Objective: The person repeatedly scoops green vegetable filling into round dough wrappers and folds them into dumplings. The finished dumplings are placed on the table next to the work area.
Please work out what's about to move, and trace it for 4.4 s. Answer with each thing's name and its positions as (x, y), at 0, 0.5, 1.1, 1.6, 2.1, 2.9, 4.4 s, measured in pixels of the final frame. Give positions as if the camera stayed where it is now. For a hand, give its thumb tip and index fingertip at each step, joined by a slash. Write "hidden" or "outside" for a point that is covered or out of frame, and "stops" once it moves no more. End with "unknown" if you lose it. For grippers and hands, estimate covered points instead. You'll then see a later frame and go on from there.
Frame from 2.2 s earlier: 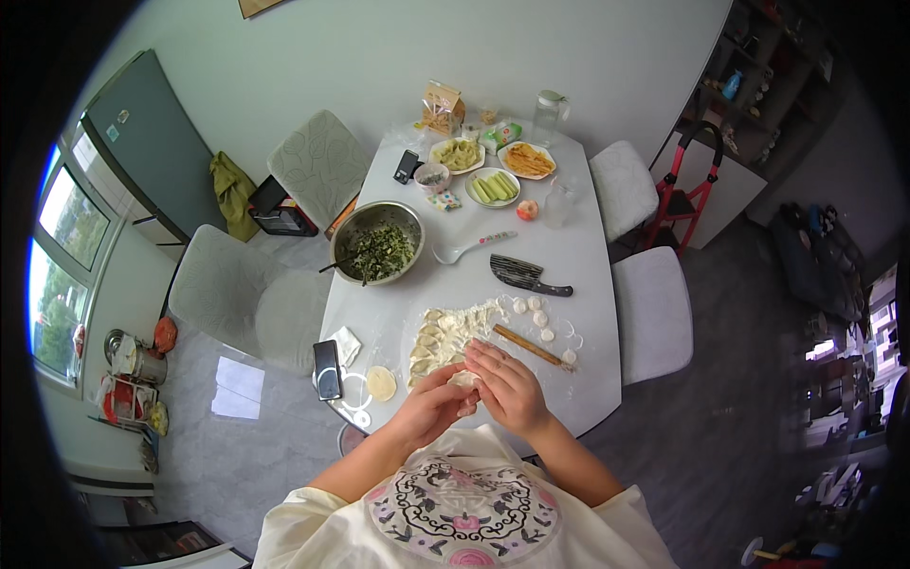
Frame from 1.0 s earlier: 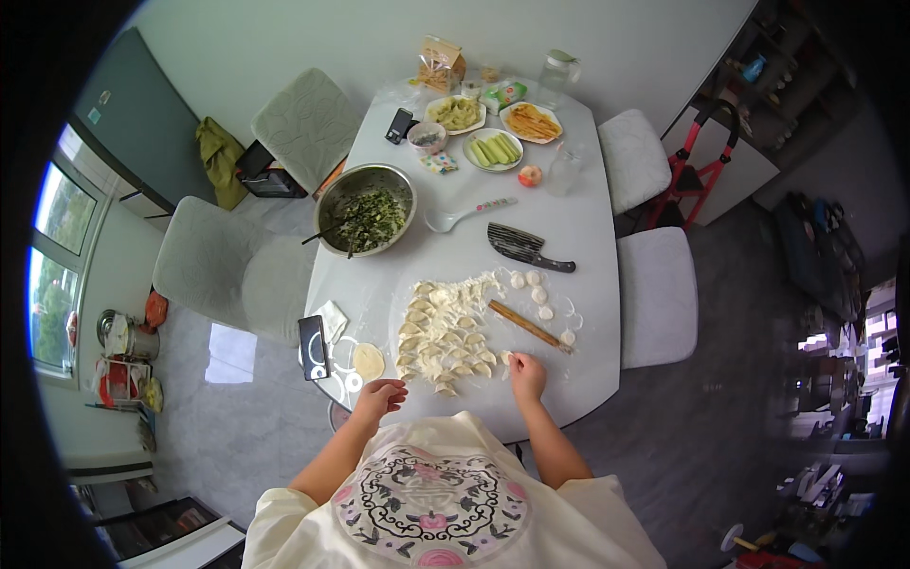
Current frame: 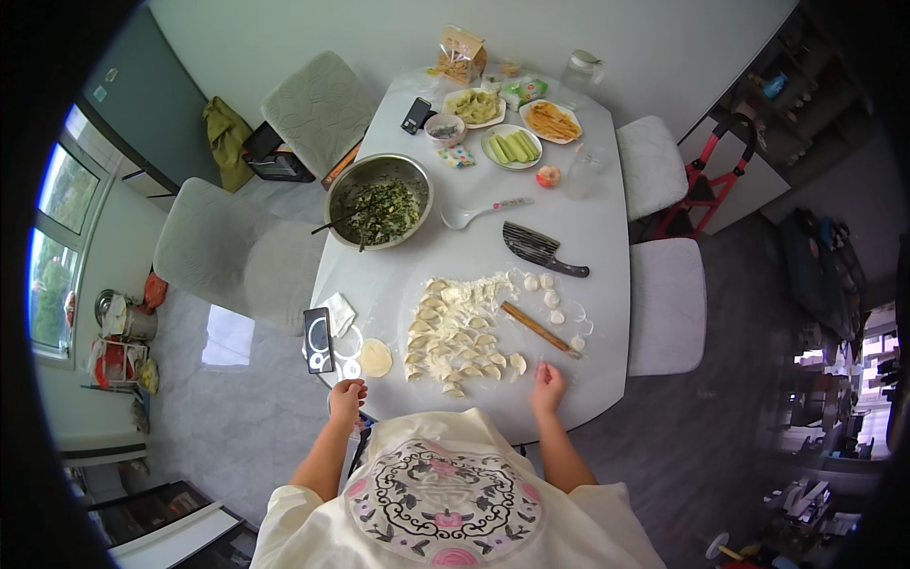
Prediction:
round dough wrapper: (374, 357) (374, 357) (382, 359) (378, 351) (378, 323) (364, 296) (351, 240)
metal filling spoon: hidden hidden hidden hidden hidden (395, 239) (393, 217)
left hand: (358, 384)/(364, 382) (368, 361)/(358, 356) (379, 358)/(371, 354) (375, 350)/(374, 351) (381, 345)/(376, 337) (365, 299)/(378, 301) (356, 242)/(364, 254)
right hand: (540, 364)/(541, 364) (534, 379)/(532, 379) (408, 354)/(409, 348) (384, 352)/(387, 343) (389, 321)/(392, 324) (399, 242)/(406, 238) (398, 220)/(401, 220)

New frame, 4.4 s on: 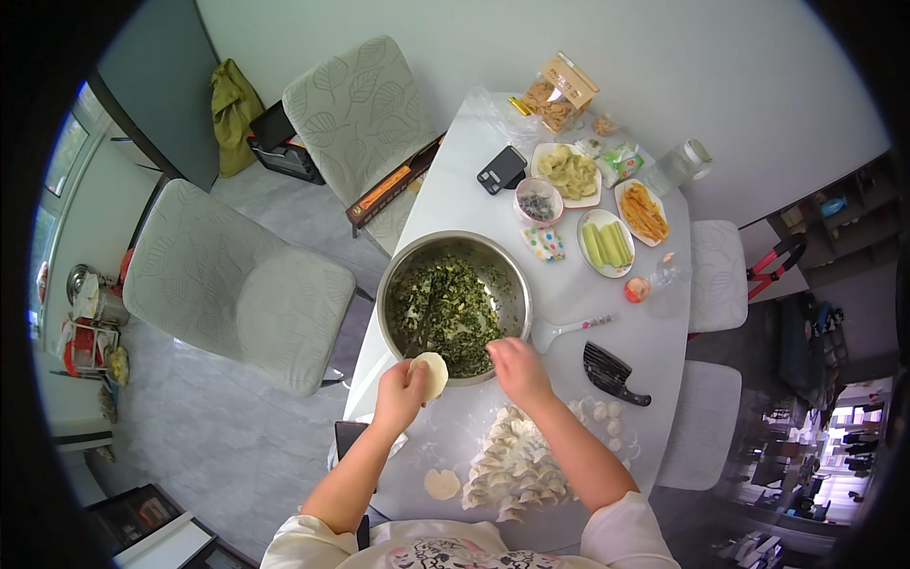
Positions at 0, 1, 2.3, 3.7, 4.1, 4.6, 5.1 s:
round dough wrapper: (429, 376) (410, 359) (400, 359) (454, 336) (456, 339) (411, 360) (434, 385)
metal filling spoon: (482, 341) (505, 341) (486, 357) (486, 350) (483, 361) (465, 359) (466, 372)
left hand: (423, 361)/(428, 370) (400, 351)/(403, 343) (385, 351)/(394, 346) (424, 325)/(452, 318) (427, 327)/(454, 321) (384, 353)/(406, 344) (406, 368)/(436, 364)
right hand: (491, 349)/(490, 344) (528, 338)/(524, 334) (515, 349)/(502, 353) (520, 387)/(516, 370) (522, 383)/(510, 372) (468, 384)/(463, 368) (463, 413)/(459, 403)

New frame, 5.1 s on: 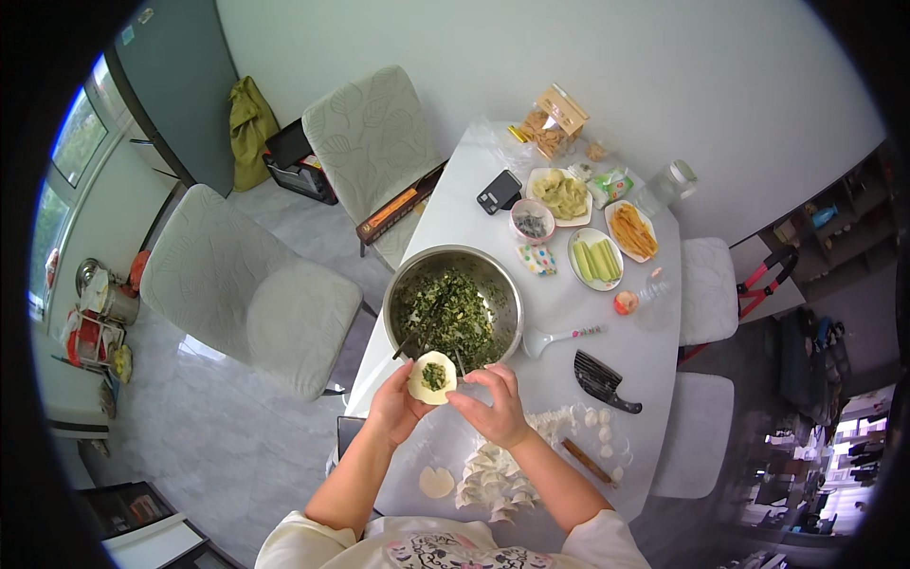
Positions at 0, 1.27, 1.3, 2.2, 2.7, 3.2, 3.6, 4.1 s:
round dough wrapper: (432, 377) (446, 415) (445, 415) (463, 436) (480, 439) (466, 467) (481, 470) (481, 513)
left hand: (408, 362)/(435, 360) (467, 427)/(463, 382) (467, 427)/(463, 381) (471, 436)/(474, 428) (473, 441)/(486, 410) (471, 452)/(490, 425) (476, 463)/(483, 465) (476, 494)/(479, 509)
right hand: (458, 403)/(454, 391) (464, 417)/(462, 401) (464, 416)/(462, 401) (467, 436)/(464, 417) (467, 443)/(456, 415) (466, 462)/(450, 439) (493, 456)/(456, 441) (485, 502)/(441, 467)

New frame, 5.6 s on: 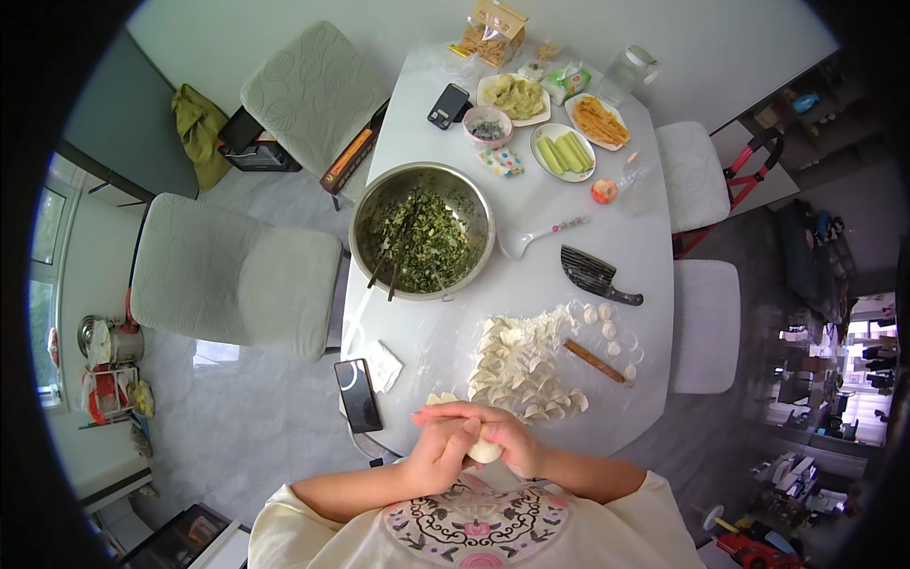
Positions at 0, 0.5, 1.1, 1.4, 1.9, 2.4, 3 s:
round dough wrapper: (483, 450) (483, 464) (486, 485) (495, 421) (470, 427) (504, 474) (578, 515)
left hand: (469, 423)/(486, 448) (467, 446)/(478, 458) (494, 464)/(505, 464) (478, 399)/(504, 433) (485, 444)/(490, 406) (515, 486)/(514, 433) (582, 517)/(599, 473)
right hand: (485, 429)/(431, 406) (483, 448)/(437, 421) (492, 462)/(450, 436) (518, 390)/(457, 390) (500, 429)/(500, 422) (525, 484)/(532, 468) (593, 512)/(606, 505)

